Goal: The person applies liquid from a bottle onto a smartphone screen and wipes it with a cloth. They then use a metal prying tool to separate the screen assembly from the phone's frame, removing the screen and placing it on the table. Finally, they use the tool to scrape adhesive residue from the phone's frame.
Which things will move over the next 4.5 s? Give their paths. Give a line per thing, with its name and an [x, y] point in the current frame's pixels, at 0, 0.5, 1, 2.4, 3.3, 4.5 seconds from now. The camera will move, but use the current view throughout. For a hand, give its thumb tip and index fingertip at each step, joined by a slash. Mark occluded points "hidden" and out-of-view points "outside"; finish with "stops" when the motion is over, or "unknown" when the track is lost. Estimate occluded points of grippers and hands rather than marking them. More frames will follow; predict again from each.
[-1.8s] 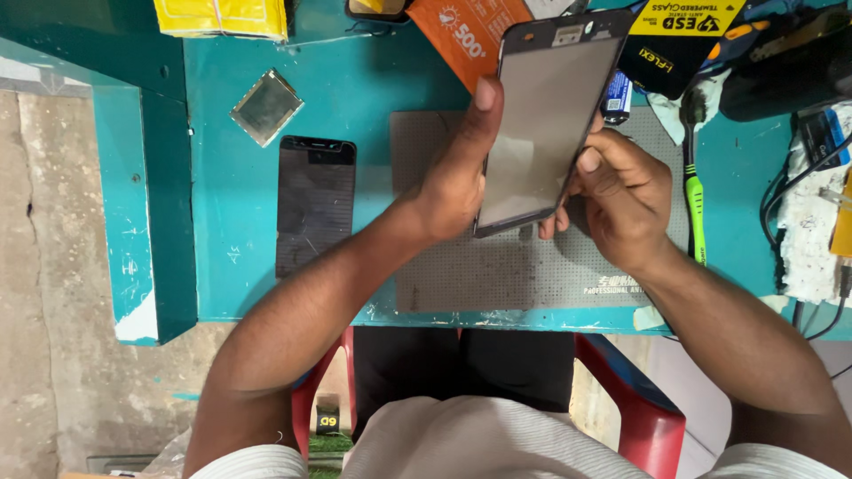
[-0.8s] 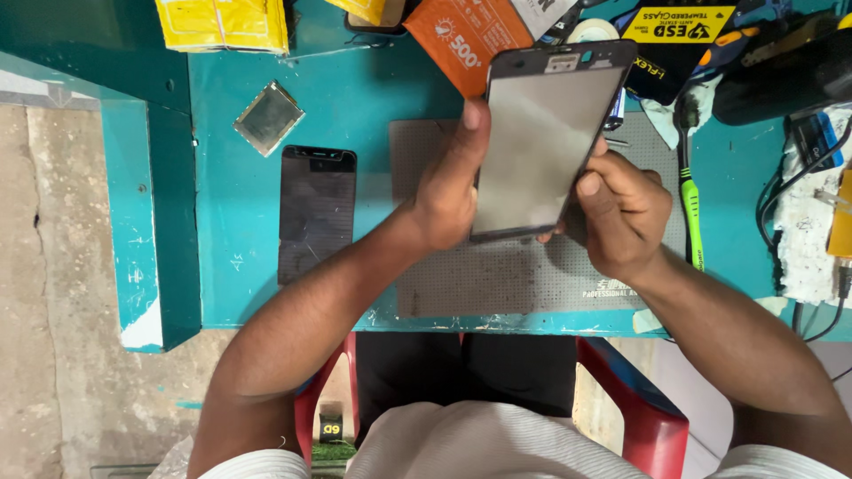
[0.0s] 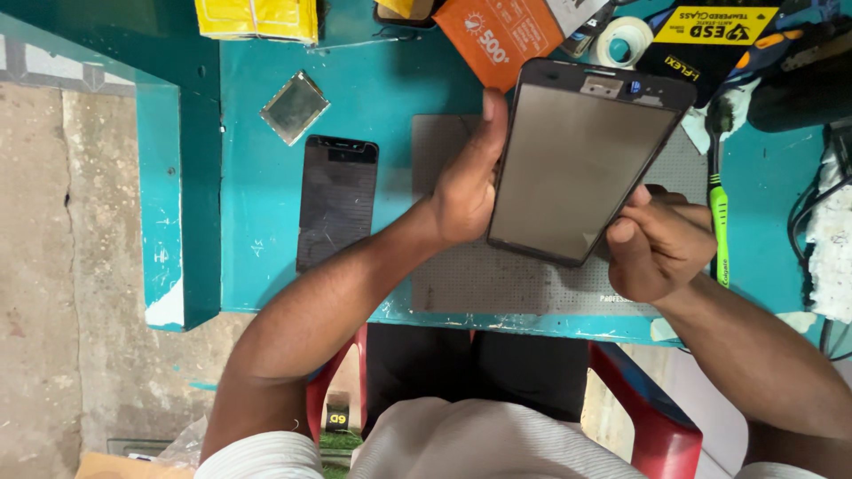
black phone frame with white dots: [583, 160] [589, 112] [652, 103] [625, 90] [617, 81] [633, 78]
silver-grey phone display panel: [579, 169] [589, 115] [656, 103] [625, 94] [616, 86] [633, 83]
left hand: [485, 105]/[582, 130] [514, 88]/[587, 113] [593, 175]/[610, 146] [568, 136]/[584, 147] [560, 126]/[577, 132] [563, 139]/[581, 131]
right hand: [618, 220]/[609, 196] [644, 149]/[599, 140] [666, 120]/[617, 130] [692, 134]/[642, 115] [623, 163]/[619, 120] [625, 166]/[609, 150]

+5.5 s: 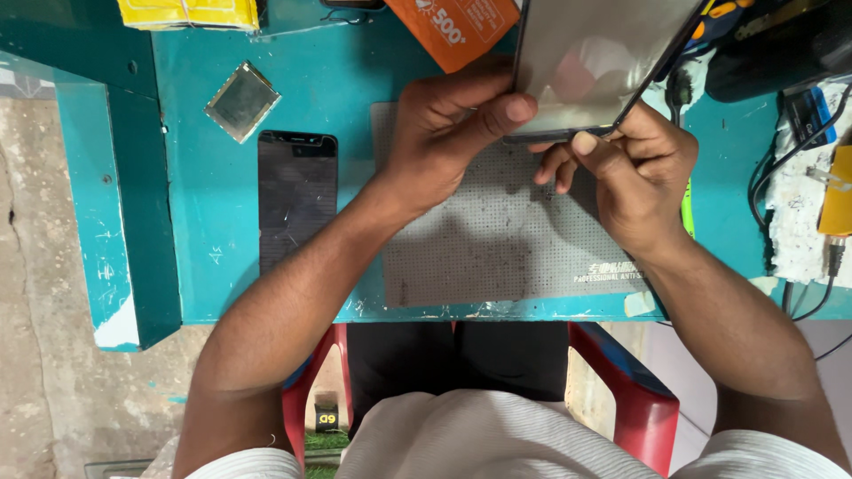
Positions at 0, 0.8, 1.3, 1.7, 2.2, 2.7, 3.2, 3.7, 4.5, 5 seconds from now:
black phone frame with white dots: [596, 47] [573, 58] [572, 55] [578, 50] [610, 61] [612, 60] [540, 98] [407, 39] [522, 87] [540, 126]
silver-grey phone display panel: [596, 53] [573, 64] [572, 61] [578, 56] [610, 65] [612, 64] [538, 108] [407, 43] [518, 97] [537, 134]
metal tweezers: hidden hidden hidden hidden hidden hidden [608, 121] [608, 121] [743, 75] [779, 94]
left hand: [519, 113]/[537, 115] [515, 103]/[535, 109] [519, 97]/[528, 115] [531, 99]/[525, 120] [536, 123]/[540, 136] [537, 128]/[540, 134] [463, 64]/[553, 88] outside [445, 42]/[556, 55] [478, 79]/[574, 102]
right hand: [583, 133]/[566, 127] [579, 145]/[555, 134] [590, 130]/[551, 133] [588, 132]/[555, 144] [621, 115]/[622, 172] [620, 117]/[610, 167] [565, 146]/[549, 168] [655, 58]/[653, 56] [764, 94]/[778, 41] [810, 104]/[779, 77]

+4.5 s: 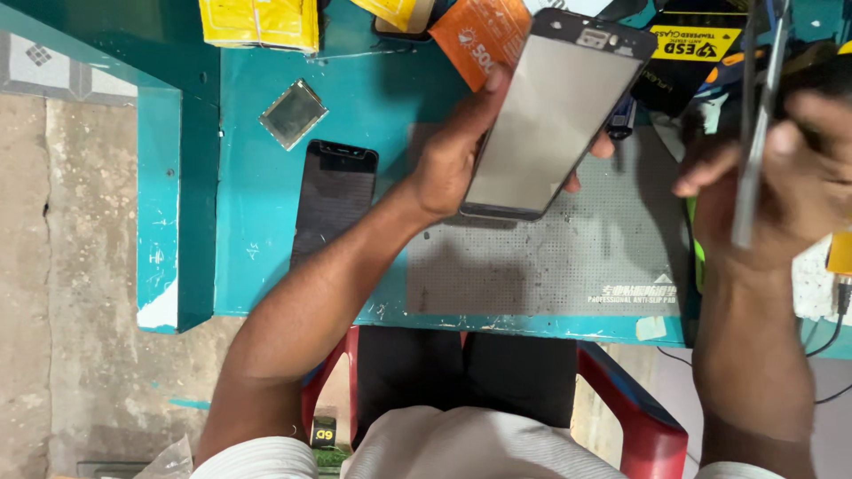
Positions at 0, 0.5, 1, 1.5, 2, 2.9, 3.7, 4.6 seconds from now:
black phone frame with white dots: [555, 117] [570, 152] [569, 158] [572, 157] [576, 160] [602, 156] [628, 151] [556, 136]
silver-grey phone display panel: [551, 125] [566, 159] [565, 165] [568, 162] [572, 166] [604, 159] [629, 155] [560, 160]
metal tweezers: [759, 120] [795, 138] [796, 99] [787, 163] [786, 168] [798, 155] [767, 122] [766, 88]
left hand: [491, 74]/[587, 91] [517, 107]/[601, 134] [516, 111]/[600, 139] [539, 135]/[592, 142] [543, 150]/[594, 155] [566, 194]/[593, 139] [564, 181]/[592, 147] [526, 93]/[586, 125]
right hand: [778, 138]/[792, 91] [821, 148]/[793, 123] [724, 99]/[749, 102] [739, 146]/[837, 136] [718, 137]/[791, 136] [716, 134]/[782, 149] [697, 125]/[770, 43] [727, 83]/[748, 41]

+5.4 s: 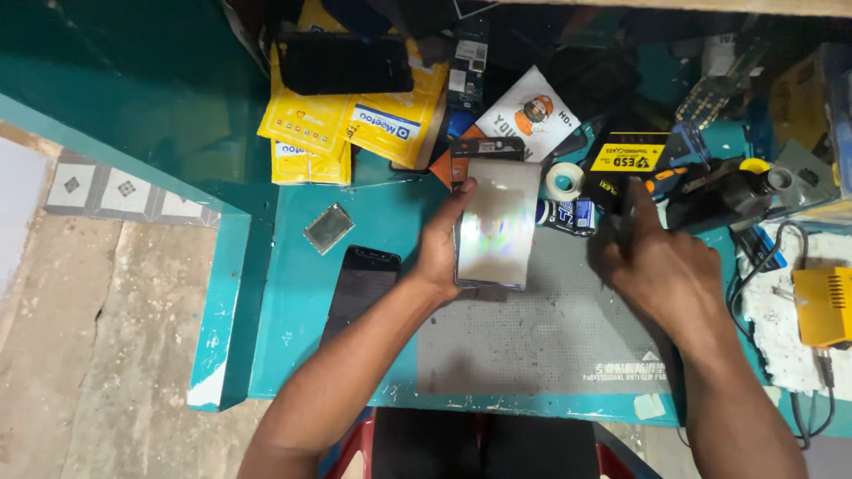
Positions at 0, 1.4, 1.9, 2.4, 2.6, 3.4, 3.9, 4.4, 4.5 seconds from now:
black phone frame with white dots: [489, 206] [503, 208] [503, 205] [493, 199] [494, 199] [499, 210] [509, 212] [503, 212] [497, 208]
silver-grey phone display panel: [498, 224] [541, 222] [597, 247] [658, 199] [702, 187] [680, 236] [674, 236] [576, 226] [570, 222]
metal tweezers: [626, 220] hidden hidden [605, 238] stops
left hand: [468, 184]/[516, 192] [469, 172]/[534, 184] [454, 173]/[534, 187] [442, 169]/[519, 170] [444, 169]/[520, 172] [456, 179]/[531, 188] [460, 177]/[538, 199] [455, 173]/[538, 202] [449, 167]/[525, 197]
right hand: [603, 241]/[642, 181] [571, 213]/[567, 199] [595, 220]/[599, 203] [658, 199]/[666, 182] [680, 191]/[700, 182] [671, 198]/[636, 206] [667, 191]/[620, 198] [602, 205]/[584, 192] [603, 198]/[581, 193]

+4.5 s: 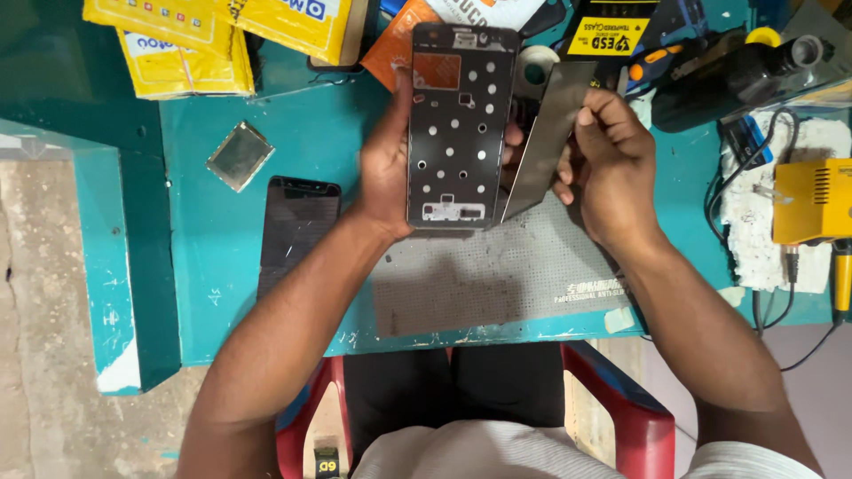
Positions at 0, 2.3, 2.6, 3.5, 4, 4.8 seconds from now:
black phone frame with white dots: [459, 128] [175, 194] [204, 194] [447, 115] [466, 124] [483, 135]
silver-grey phone display panel: [547, 141] [370, 132] [299, 244] [273, 231] stops
left hand: [395, 75]/[494, 112] [41, 115]/[222, 124] [70, 122]/[241, 127] [367, 83]/[494, 101] [397, 101]/[505, 119] [429, 124]/[509, 132]
right hand: [585, 108]/[559, 102] [371, 174]/[376, 177] [299, 236]/[288, 215] [558, 122]/[507, 138] [515, 156]/[494, 140] [519, 154]/[505, 173]

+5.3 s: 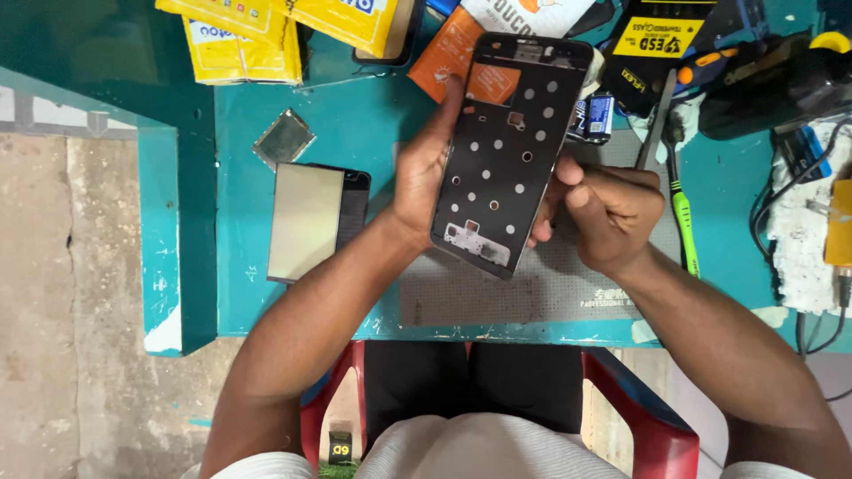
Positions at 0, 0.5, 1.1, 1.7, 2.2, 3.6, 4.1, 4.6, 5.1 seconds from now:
black phone frame with white dots: [507, 153] [505, 156] [500, 138] [502, 133] [502, 130] [516, 146] [485, 138] [465, 136] [456, 135]
left hand: [437, 83]/[553, 123] [444, 86]/[553, 126] [415, 78]/[540, 117] [417, 83]/[538, 101] [424, 82]/[536, 97] [450, 173]/[509, 155] [425, 160]/[520, 120] [453, 206]/[483, 107] [421, 196]/[463, 81]
right hand: [580, 189]/[551, 204] [573, 192]/[551, 210] [581, 186]/[547, 194] [533, 232]/[534, 205] [525, 238]/[535, 218] [550, 182]/[541, 199] [539, 177]/[535, 181] [680, 122]/[722, 144] [716, 156]/[744, 161]

